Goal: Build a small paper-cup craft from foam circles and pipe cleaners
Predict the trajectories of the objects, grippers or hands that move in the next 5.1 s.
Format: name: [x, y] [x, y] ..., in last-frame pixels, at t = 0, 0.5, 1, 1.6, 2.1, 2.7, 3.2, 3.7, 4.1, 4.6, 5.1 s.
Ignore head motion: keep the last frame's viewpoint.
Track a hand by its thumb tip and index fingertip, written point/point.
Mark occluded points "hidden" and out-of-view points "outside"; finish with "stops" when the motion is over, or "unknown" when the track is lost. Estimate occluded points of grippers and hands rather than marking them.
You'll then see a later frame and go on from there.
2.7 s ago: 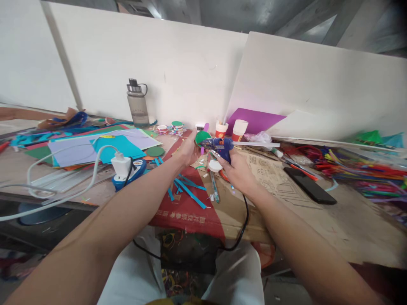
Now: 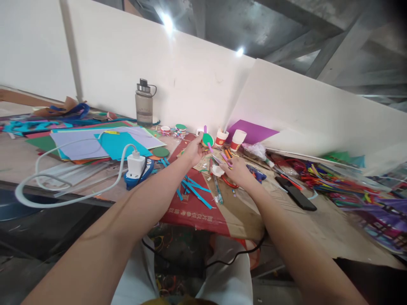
green circle on purple stick: [207, 140] [213, 144] [223, 150] [224, 151] [224, 151] [225, 151] [224, 151] [221, 155] stops
white cut paper cup bottom: [218, 170] [228, 155] [228, 151] [227, 152] [227, 152] [228, 152] [227, 152] [221, 152] [223, 155] stops
left hand: [204, 130]/[208, 138] [210, 137]/[213, 141] [223, 147]/[224, 148] [224, 150]/[226, 145] [225, 152]/[227, 145] [226, 152]/[229, 144] [223, 146]/[227, 148] [219, 144]/[228, 148] [222, 148]/[228, 150] [227, 157]/[229, 149] [228, 158]/[227, 151]
right hand: [220, 164]/[225, 165] [222, 159]/[225, 152] [223, 155]/[230, 147] [221, 158]/[228, 145] [221, 158]/[228, 144] [221, 158]/[228, 145] [223, 154]/[228, 144] [235, 148]/[230, 150] [229, 154]/[228, 151] stops

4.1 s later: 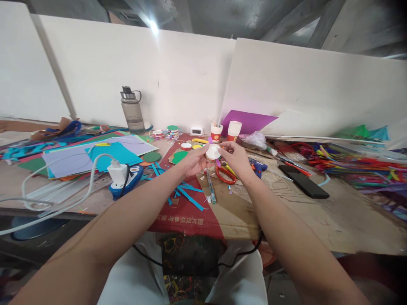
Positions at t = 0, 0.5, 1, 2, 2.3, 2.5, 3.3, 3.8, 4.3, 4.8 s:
left hand: [210, 143]/[218, 145] [216, 153]/[218, 144] [216, 154]/[217, 146] [214, 151]/[214, 150] [213, 150]/[214, 150] [214, 151]/[214, 151] [214, 152]/[211, 156] [214, 152]/[213, 150] stops
right hand: [219, 149]/[219, 146] [218, 150]/[218, 146] [218, 150]/[218, 145] [217, 149]/[219, 151] [217, 149]/[218, 148] [218, 150]/[218, 151] [215, 154]/[219, 156] [216, 151]/[217, 149] [216, 153]/[216, 153] [215, 153]/[215, 155]

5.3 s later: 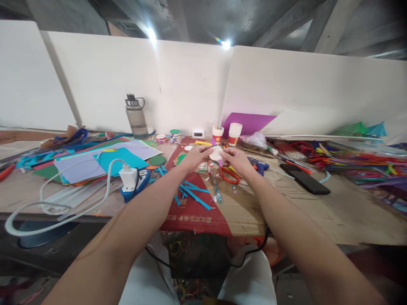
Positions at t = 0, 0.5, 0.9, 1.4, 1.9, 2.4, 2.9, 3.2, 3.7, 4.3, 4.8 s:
left hand: [216, 150]/[219, 151] [213, 143]/[223, 149] [214, 143]/[223, 144] [214, 142]/[224, 143] [211, 139]/[223, 142] [213, 140]/[224, 144] [212, 142]/[222, 146] [212, 142]/[222, 145] [213, 142]/[223, 145] stops
right hand: [219, 153]/[220, 154] [219, 152]/[220, 153] [215, 158]/[220, 145] stops

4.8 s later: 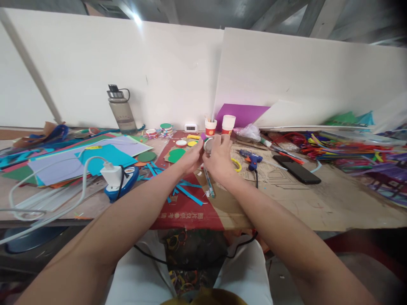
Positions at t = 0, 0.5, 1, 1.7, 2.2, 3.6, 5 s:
white cut paper cup bottom: [209, 146] [210, 147] [207, 143] [208, 145] [208, 149] [192, 159] [192, 159]
left hand: [206, 137]/[217, 139] [205, 137]/[217, 140] [210, 144]/[210, 140] [212, 147]/[210, 145] [210, 146]/[211, 148] [181, 128]/[183, 126] [155, 108]/[160, 108]
right hand: [210, 154]/[210, 141] [208, 152]/[210, 142] [213, 143]/[215, 136] [214, 142]/[213, 145] [210, 146]/[213, 149] [187, 189]/[188, 190] [172, 173]/[177, 174]

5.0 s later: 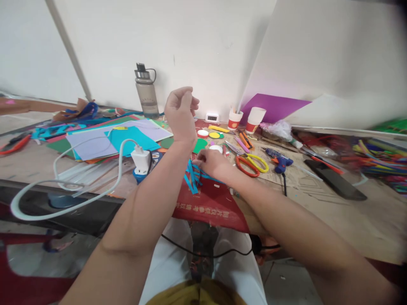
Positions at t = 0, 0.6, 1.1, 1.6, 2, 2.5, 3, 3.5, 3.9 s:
blue paper strip: hidden [198, 163] hidden hidden hidden hidden [220, 127] [211, 123] [216, 117]
left hand: [189, 89]/[193, 90] [201, 97]/[202, 100] [206, 104]/[208, 106] [216, 109]/[218, 109] [221, 114]/[224, 112] [216, 114]/[219, 113] [223, 115]/[221, 126] [211, 117]/[213, 120] unknown
right hand: [194, 162]/[198, 163] [203, 151]/[201, 152] [201, 157]/[194, 155] [199, 159]/[193, 158] [209, 149]/[206, 151] [216, 142]/[214, 144] [224, 133]/[224, 136] [223, 136]/[218, 126] [219, 131]/[217, 134]

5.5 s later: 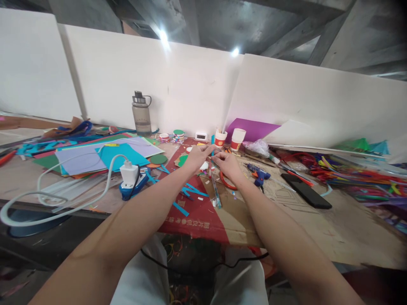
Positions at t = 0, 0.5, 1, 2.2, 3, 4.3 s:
blue paper strip: [213, 147] [211, 148] [216, 156] [208, 146] [206, 148] [221, 137]
left hand: [218, 145]/[217, 152] [217, 147]/[215, 152] [224, 157]/[218, 164] [208, 140]/[204, 144] [203, 136]/[202, 139] [212, 160]/[213, 157]
right hand: [213, 158]/[213, 163] [215, 151]/[217, 151] [218, 148]/[219, 151] [214, 154]/[216, 157] [211, 160]/[212, 164] [221, 148]/[222, 154]

